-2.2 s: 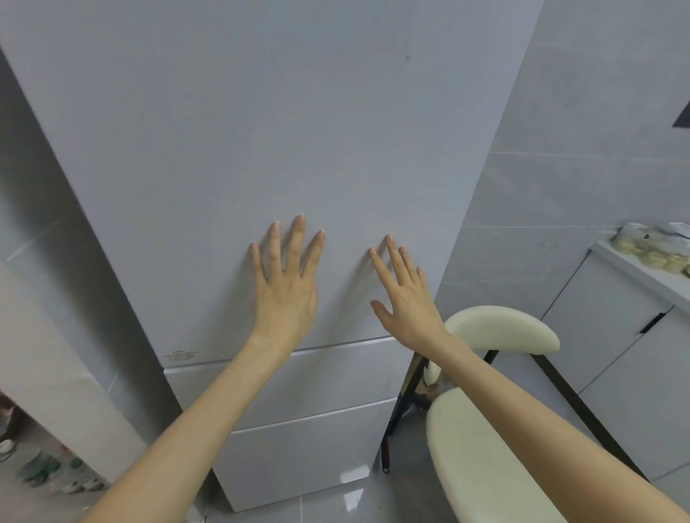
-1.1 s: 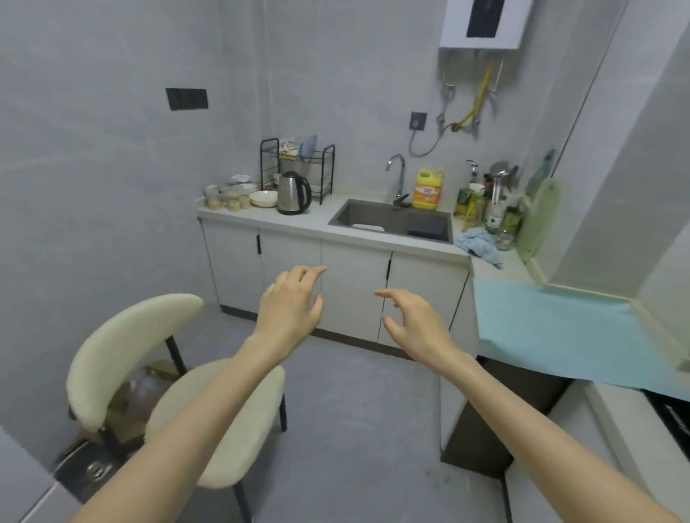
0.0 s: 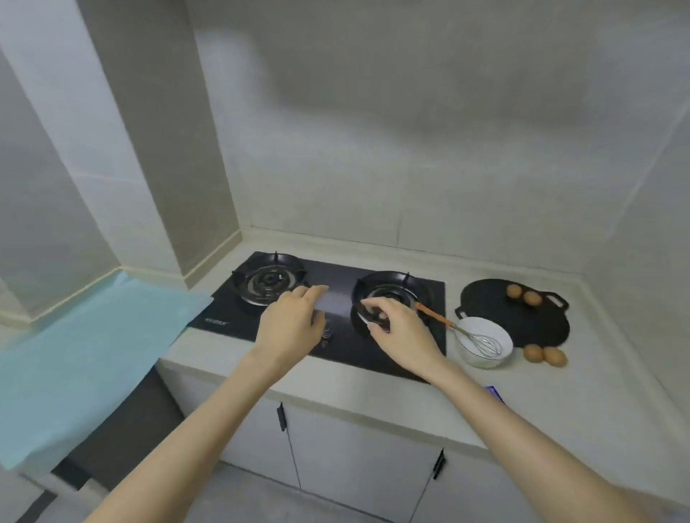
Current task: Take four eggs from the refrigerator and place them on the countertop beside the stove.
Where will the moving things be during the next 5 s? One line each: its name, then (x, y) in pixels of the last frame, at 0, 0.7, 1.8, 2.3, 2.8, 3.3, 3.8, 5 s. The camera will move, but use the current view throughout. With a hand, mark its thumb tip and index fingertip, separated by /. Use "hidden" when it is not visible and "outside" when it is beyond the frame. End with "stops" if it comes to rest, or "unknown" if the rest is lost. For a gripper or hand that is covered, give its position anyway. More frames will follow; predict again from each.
brown egg: (514, 291) (514, 291) (514, 291) (514, 291) (522, 295) (546, 299) (571, 332) (578, 352)
brown egg: (533, 299) (533, 299) (533, 299) (540, 297) (539, 301) (568, 312) (602, 358) (603, 361)
left hand: (320, 306)/(323, 278) (489, 339)/(497, 318) (527, 290)/(521, 274) (528, 294)/(511, 280) (531, 298)/(519, 290) (555, 306)/(545, 294) (577, 340)/(571, 325) (585, 355)/(577, 341)
right hand: (369, 324)/(361, 300) (541, 377)/(535, 350) (571, 302)/(568, 290) (538, 298)/(542, 288) (532, 302)/(539, 295) (560, 313)/(568, 305) (598, 359)/(601, 351) (601, 359)/(605, 353)

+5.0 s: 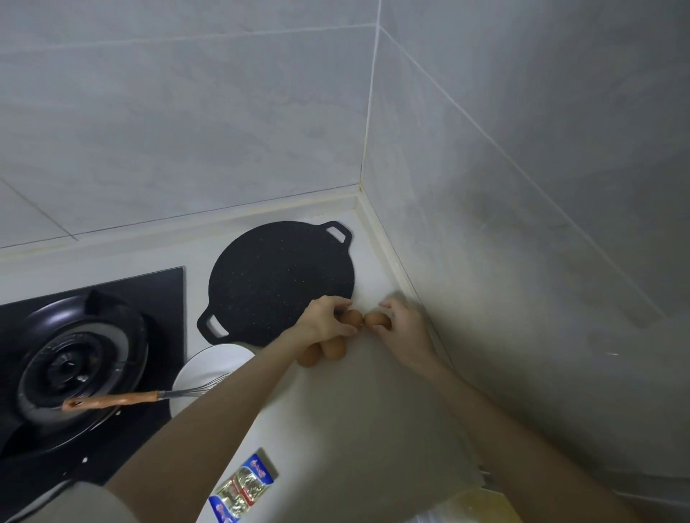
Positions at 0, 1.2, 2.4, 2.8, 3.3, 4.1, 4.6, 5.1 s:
small blue and gold butter packet: (227, 502) (227, 502) (276, 498) (368, 457) (391, 447) hidden hidden (382, 483)
small blue and gold butter packet: (252, 477) (252, 477) (311, 467) (405, 434) (416, 430) (419, 419) stops
white bowl: (210, 380) (210, 380) (210, 380) (210, 380) (210, 380) (224, 388) (226, 387) (218, 438)
whisk with orange handle: (162, 396) (162, 396) (162, 396) (162, 396) (162, 396) (166, 398) (169, 396) (155, 450)
left hand: (355, 330)/(349, 302) outside/(132, 509) (285, 511)/(284, 490) (376, 470)/(371, 442) (393, 459)/(389, 423) (168, 478)/(152, 453) (188, 447)/(193, 414) (178, 517)/(186, 476)
right hand: (374, 325)/(379, 307) (253, 507)/(239, 478) (316, 487)/(304, 463) (414, 455)/(399, 432) (427, 453)/(411, 427) (253, 415)/(245, 386) (257, 413)/(244, 387) (246, 483)/(239, 436)

